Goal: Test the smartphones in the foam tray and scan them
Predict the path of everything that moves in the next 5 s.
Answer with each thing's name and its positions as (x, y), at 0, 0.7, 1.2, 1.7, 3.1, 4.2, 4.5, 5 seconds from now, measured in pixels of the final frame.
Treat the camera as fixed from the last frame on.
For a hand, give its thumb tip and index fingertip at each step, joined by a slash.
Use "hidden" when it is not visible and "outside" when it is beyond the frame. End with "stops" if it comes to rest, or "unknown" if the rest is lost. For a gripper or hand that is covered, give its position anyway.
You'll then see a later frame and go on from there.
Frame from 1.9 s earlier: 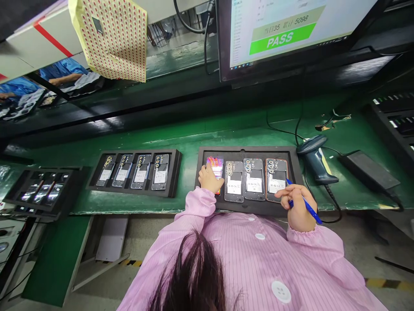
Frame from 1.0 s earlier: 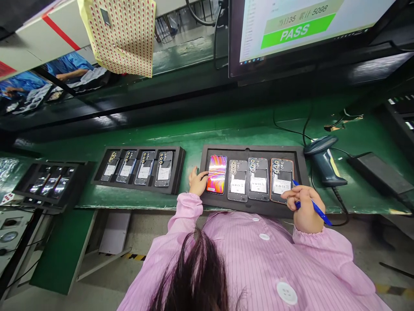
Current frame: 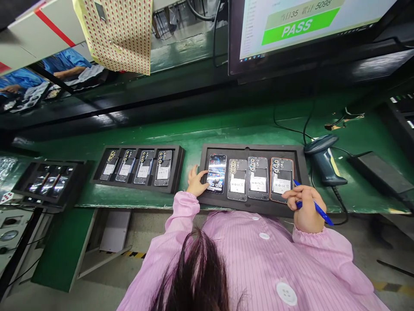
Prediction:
blue pen: (314, 204) (284, 190) (283, 196) (265, 199) (241, 146) stops
left hand: (206, 185)/(207, 173) (246, 192)/(247, 188) (250, 192)/(249, 188) (250, 207)/(248, 215) (202, 194)/(200, 185) (201, 186)/(200, 180) stops
right hand: (305, 188)/(297, 192) (275, 182)/(262, 181) (280, 191)/(279, 197) (250, 200)/(253, 207) (223, 184)/(229, 168) (223, 205)/(221, 197) (214, 204)/(212, 195) (213, 202)/(214, 195)

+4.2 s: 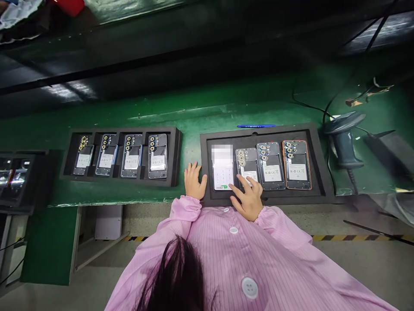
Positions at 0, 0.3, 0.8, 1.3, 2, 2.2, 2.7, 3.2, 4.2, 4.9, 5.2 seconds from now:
left hand: (204, 175)/(202, 168) (201, 174)/(200, 166) (201, 174)/(200, 166) (200, 174)/(200, 167) (201, 174)/(200, 167) (200, 174)/(200, 166) (200, 174)/(200, 167) (200, 174)/(200, 166) (199, 174)/(199, 167) (197, 170)/(196, 163) (201, 172)/(199, 166)
right hand: (232, 196)/(229, 187) (221, 194)/(218, 185) (220, 192)/(220, 184) (219, 190)/(218, 181) (228, 188)/(228, 185) (218, 192)/(217, 185) (251, 193)/(252, 193) (232, 193)/(230, 190) (231, 192)/(227, 189) (231, 193)/(224, 180) (235, 195)/(229, 190)

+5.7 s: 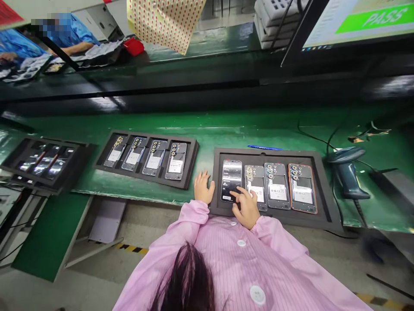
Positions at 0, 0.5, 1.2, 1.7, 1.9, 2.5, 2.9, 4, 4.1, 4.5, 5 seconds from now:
left hand: (211, 182)/(211, 176) (211, 182)/(211, 176) (211, 182)/(210, 176) (221, 166)/(223, 158) (227, 154)/(232, 153) (238, 163)/(238, 160) (233, 160)/(236, 160) (229, 173)/(240, 155) (230, 170)/(240, 155) (229, 185)/(240, 156) (239, 172)/(236, 154)
right hand: (236, 203)/(236, 204) (237, 191)/(236, 190) (237, 184)/(236, 182) (283, 216)/(288, 221) (293, 221)/(299, 227) (290, 223)/(294, 229) (288, 223)/(292, 228) (291, 225)/(296, 230) (290, 225)/(296, 230) (292, 228)/(297, 233) (293, 229)/(296, 234)

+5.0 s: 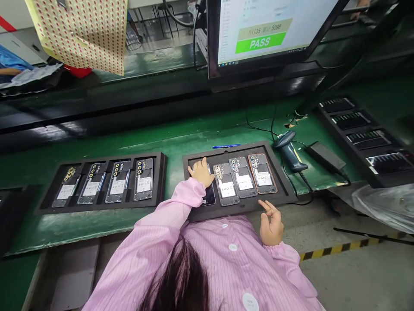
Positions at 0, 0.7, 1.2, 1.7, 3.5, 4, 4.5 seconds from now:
dark phone with gold camera rings: (226, 184) (226, 184) (226, 184) (232, 182) (235, 175) (260, 172) (252, 182)
dark grey-blue phone: (243, 177) (243, 177) (243, 177) (243, 177) (235, 180) (263, 180) (255, 189)
orange-edged phone: (262, 174) (262, 174) (262, 174) (263, 177) (235, 178) (261, 177) (253, 186)
left hand: (211, 174)/(204, 158) (219, 171)/(219, 164) (220, 167)/(221, 168) (222, 163)/(218, 168) (234, 173)/(227, 170) (252, 188)/(252, 177) (243, 188)/(240, 185)
right hand: (263, 213)/(266, 217) (275, 177)/(270, 169) (264, 156)/(259, 155) (255, 152)/(258, 158) unknown

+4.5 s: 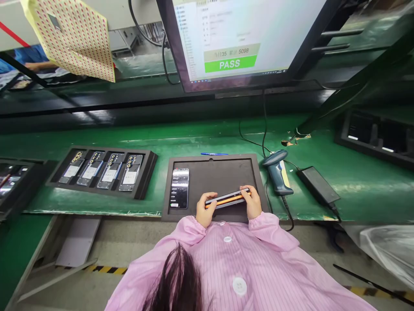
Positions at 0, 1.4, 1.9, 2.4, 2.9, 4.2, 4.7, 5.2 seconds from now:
dark phone with gold camera rings: (226, 196) (227, 198) (233, 200) (235, 198) (228, 196) (224, 201) (226, 194) (229, 185)
dark grey-blue phone: (228, 204) (225, 206) (232, 208) (235, 206) (229, 204) (222, 210) (225, 203) (230, 194)
orange-edged phone: (227, 200) (225, 202) (232, 204) (235, 202) (229, 201) (222, 206) (225, 199) (229, 190)
left hand: (214, 200)/(215, 196) (223, 204)/(221, 197) (221, 207)/(221, 201) (219, 207)/(219, 202) (215, 203)/(216, 200) (224, 206)/(222, 198) unknown

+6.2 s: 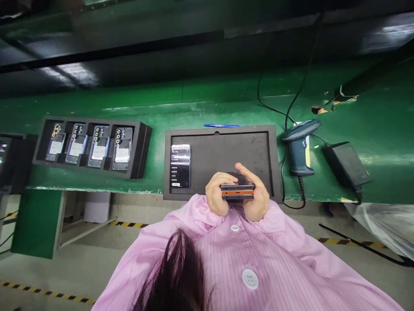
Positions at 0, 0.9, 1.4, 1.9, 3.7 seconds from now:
dark phone with gold camera rings: (237, 187) (237, 181) (237, 181) (243, 178) (223, 196)
dark grey-blue phone: (237, 197) (237, 190) (238, 191) (248, 191) (226, 203)
orange-edged phone: (237, 193) (237, 186) (238, 187) (246, 186) (225, 199)
left hand: (216, 188)/(234, 185) (213, 184)/(232, 180) (214, 184)/(231, 180) (228, 177)/(238, 176) unknown

